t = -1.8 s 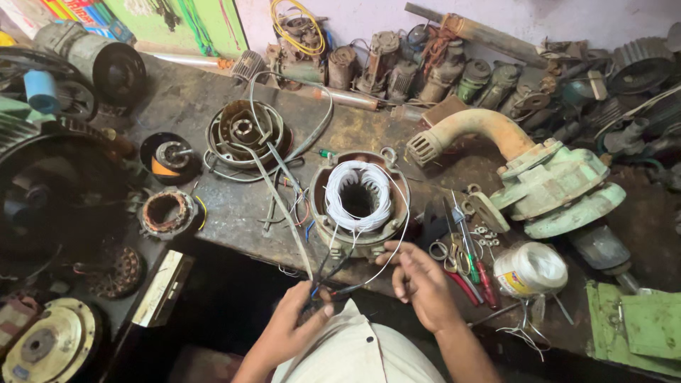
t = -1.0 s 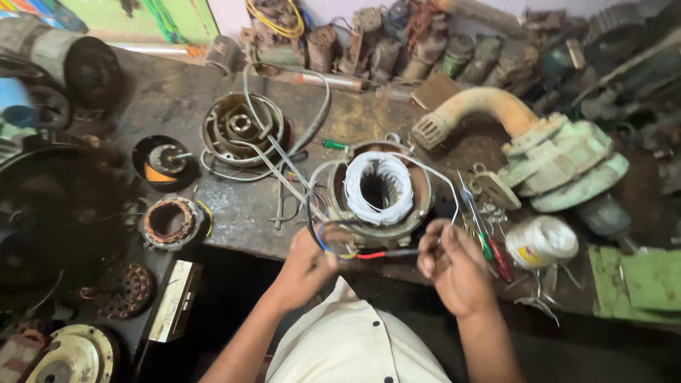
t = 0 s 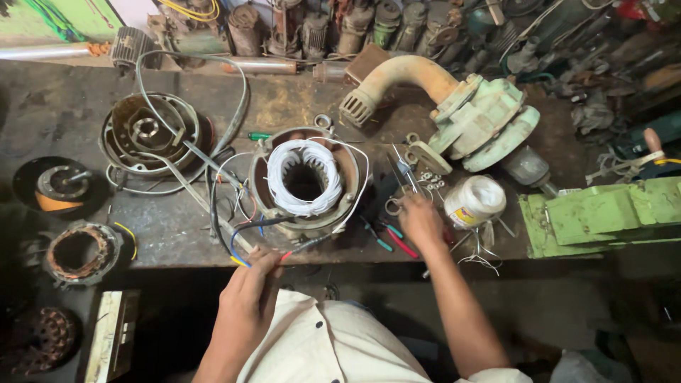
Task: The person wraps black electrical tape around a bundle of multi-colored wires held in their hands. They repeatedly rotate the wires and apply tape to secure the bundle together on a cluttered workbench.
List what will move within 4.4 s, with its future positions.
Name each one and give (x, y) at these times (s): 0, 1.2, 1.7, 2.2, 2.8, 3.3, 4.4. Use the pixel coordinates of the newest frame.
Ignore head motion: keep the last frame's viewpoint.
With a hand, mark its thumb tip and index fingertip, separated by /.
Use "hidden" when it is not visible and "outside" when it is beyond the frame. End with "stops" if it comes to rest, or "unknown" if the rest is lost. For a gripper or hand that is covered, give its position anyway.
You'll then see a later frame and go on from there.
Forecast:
black electrical tape roll: (394, 206) (327, 268) (325, 264) (319, 267) (315, 240) (305, 244) (296, 244)
grey cable with multi-colored wires: (245, 262) (280, 271) (272, 270) (269, 268) (276, 265) (261, 268) (262, 264)
left hand: (279, 275)/(274, 256) (315, 284)/(307, 277) (301, 291)/(296, 258) (299, 289)/(299, 272) (298, 286)/(298, 272) (306, 278)/(291, 278) (302, 278)/(292, 275)
right hand: (405, 210)/(401, 203) (335, 281)/(333, 277) (333, 278)/(328, 276) (325, 284)/(320, 279) (326, 258)/(330, 230) (341, 280)/(342, 250) (325, 267)/(332, 256)

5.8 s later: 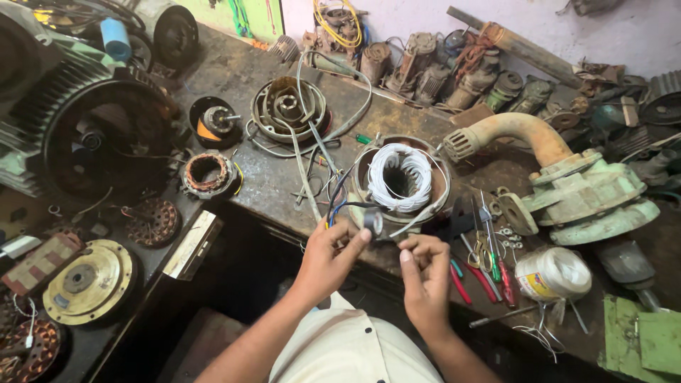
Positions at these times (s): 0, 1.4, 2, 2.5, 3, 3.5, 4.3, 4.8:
black electrical tape roll: (373, 223) (381, 247) (383, 248) (373, 227) (382, 223) (383, 229) (384, 247) (421, 330)
grey cable with multi-colored wires: (330, 221) (327, 206) (329, 209) (331, 209) (334, 208) (336, 204) (328, 216) (334, 213)
left hand: (368, 235)/(356, 244) (362, 240)/(364, 227) (364, 241)/(360, 234) (370, 236)/(359, 237) (371, 235)/(361, 237) (371, 241)/(370, 231) (382, 233)/(369, 230) (385, 228)/(379, 237)
right hand: (399, 251)/(407, 241) (406, 242)/(411, 232) (401, 247)/(408, 238) (381, 253)/(388, 243) (403, 245)/(413, 236) (409, 237)/(410, 226) (384, 252)/(371, 237) (451, 330)/(422, 337)

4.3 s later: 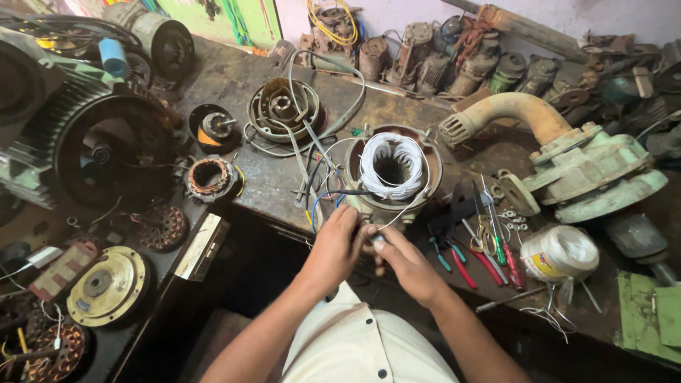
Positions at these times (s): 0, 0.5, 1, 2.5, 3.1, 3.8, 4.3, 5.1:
black electrical tape roll: (378, 242) (406, 321) (452, 226) (362, 268) (368, 245) (360, 237) (379, 237) (356, 247)
grey cable with multi-colored wires: (319, 213) (324, 209) (331, 207) (327, 233) (334, 233) (326, 221) (327, 213) (321, 221)
left hand: (373, 228)/(360, 225) (375, 222)/(369, 232) (345, 235)/(351, 221) (332, 260)/(344, 238) (337, 261)/(337, 253) (349, 250)/(343, 245) (352, 251)/(352, 241) (345, 265)/(346, 246)
right hand: (377, 246)/(366, 232) (436, 321)/(408, 328) (464, 217)/(454, 209) (358, 281)/(361, 281) (372, 262)/(394, 241) (374, 280)/(389, 271) (393, 268)/(407, 251) (371, 282)/(384, 262)

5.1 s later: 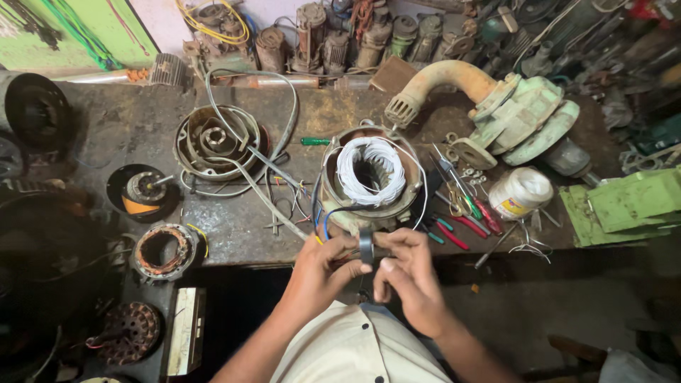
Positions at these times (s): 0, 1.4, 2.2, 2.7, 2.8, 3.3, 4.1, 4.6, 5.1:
black electrical tape roll: (366, 247) (384, 226) (372, 223) (376, 234) (365, 233) (383, 253) (368, 225) (373, 240) (366, 220)
grey cable with multi-colored wires: (319, 235) (318, 223) (317, 223) (311, 224) (311, 232) (313, 224) (310, 220) (320, 223) (326, 214)
left hand: (366, 270)/(358, 250) (376, 251)/(365, 234) (377, 243)/(363, 241) (367, 267)/(362, 249) (362, 247)/(353, 250) (359, 247)/(355, 243) (358, 248)/(356, 239) (358, 238)/(351, 240) (364, 226)/(357, 237)
right hand: (393, 273)/(396, 249) (404, 242)/(407, 238) (394, 243)/(407, 230) (396, 252)/(400, 235) (396, 255)/(407, 244) (401, 253)/(407, 242) (419, 243)/(407, 233) (387, 247)/(393, 236) (388, 236)/(386, 216)

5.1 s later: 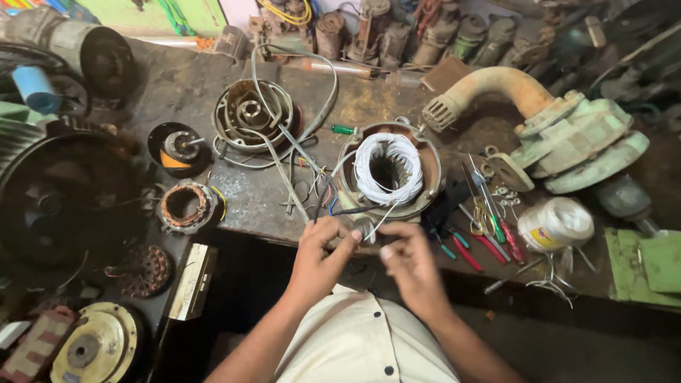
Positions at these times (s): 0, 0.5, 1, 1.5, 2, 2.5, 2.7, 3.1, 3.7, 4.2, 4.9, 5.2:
black electrical tape roll: (364, 230) (384, 253) (413, 275) (443, 296) hidden hidden hidden hidden hidden hidden hidden hidden
grey cable with multi-colored wires: (323, 215) (326, 227) (333, 219) (330, 222) (321, 232) (344, 265) (348, 269) (348, 267) (340, 285) (363, 293) (359, 307) (350, 303)
round metal motor end cover: (252, 114) (252, 114) (252, 114) (252, 114) (252, 114) (252, 114) (252, 114) (252, 114) (252, 114) (244, 124) (237, 155) (244, 161)
left hand: (358, 235)/(350, 244) (375, 243)/(363, 248) (346, 227)/(349, 229) (366, 255)/(359, 250) (351, 267)/(341, 246) (367, 282)/(349, 266) (368, 281)/(354, 262) (355, 287)/(351, 264) (344, 299)/(329, 298) (372, 305)/(358, 313) (366, 324)/(355, 329) (359, 315)/(349, 319)
right hand: (383, 251)/(386, 230) (379, 258)/(369, 240) (437, 356)/(424, 357) (447, 291)/(428, 293) (435, 233)/(429, 237) (441, 187)/(438, 170) (436, 170)/(417, 149) (431, 163)/(415, 157) (425, 183)/(421, 171) (424, 177)/(418, 167) (394, 264)/(375, 254) (388, 240)/(377, 230)

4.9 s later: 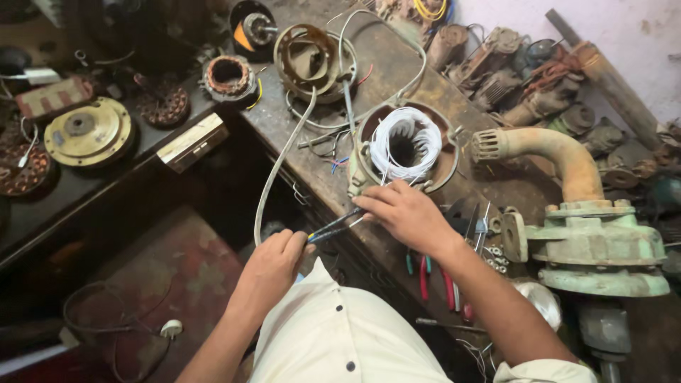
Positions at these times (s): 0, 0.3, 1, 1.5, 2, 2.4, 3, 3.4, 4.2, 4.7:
grey cable with multi-colored wires: (317, 235) (312, 230) (307, 245) (304, 250) (307, 251) (313, 253) (319, 234) (310, 232) (333, 234) (326, 236)
left hand: (313, 252)/(301, 251) (313, 243)/(303, 241) (297, 260)/(296, 254) (307, 257)/(307, 255) (297, 270)/(304, 254) (300, 276)/(309, 260) (309, 251)/(313, 232) (299, 246)/(301, 231) (327, 244)/(326, 255) (331, 253)/(327, 260)
right hand: (368, 224)/(358, 204) (377, 206)/(374, 190) (354, 242)/(336, 217) (358, 229)/(342, 217) (358, 243)/(357, 232) (354, 226)/(343, 213) (369, 216)/(348, 206) (362, 222)/(347, 204) (382, 221)/(373, 204) (381, 218)/(362, 217)

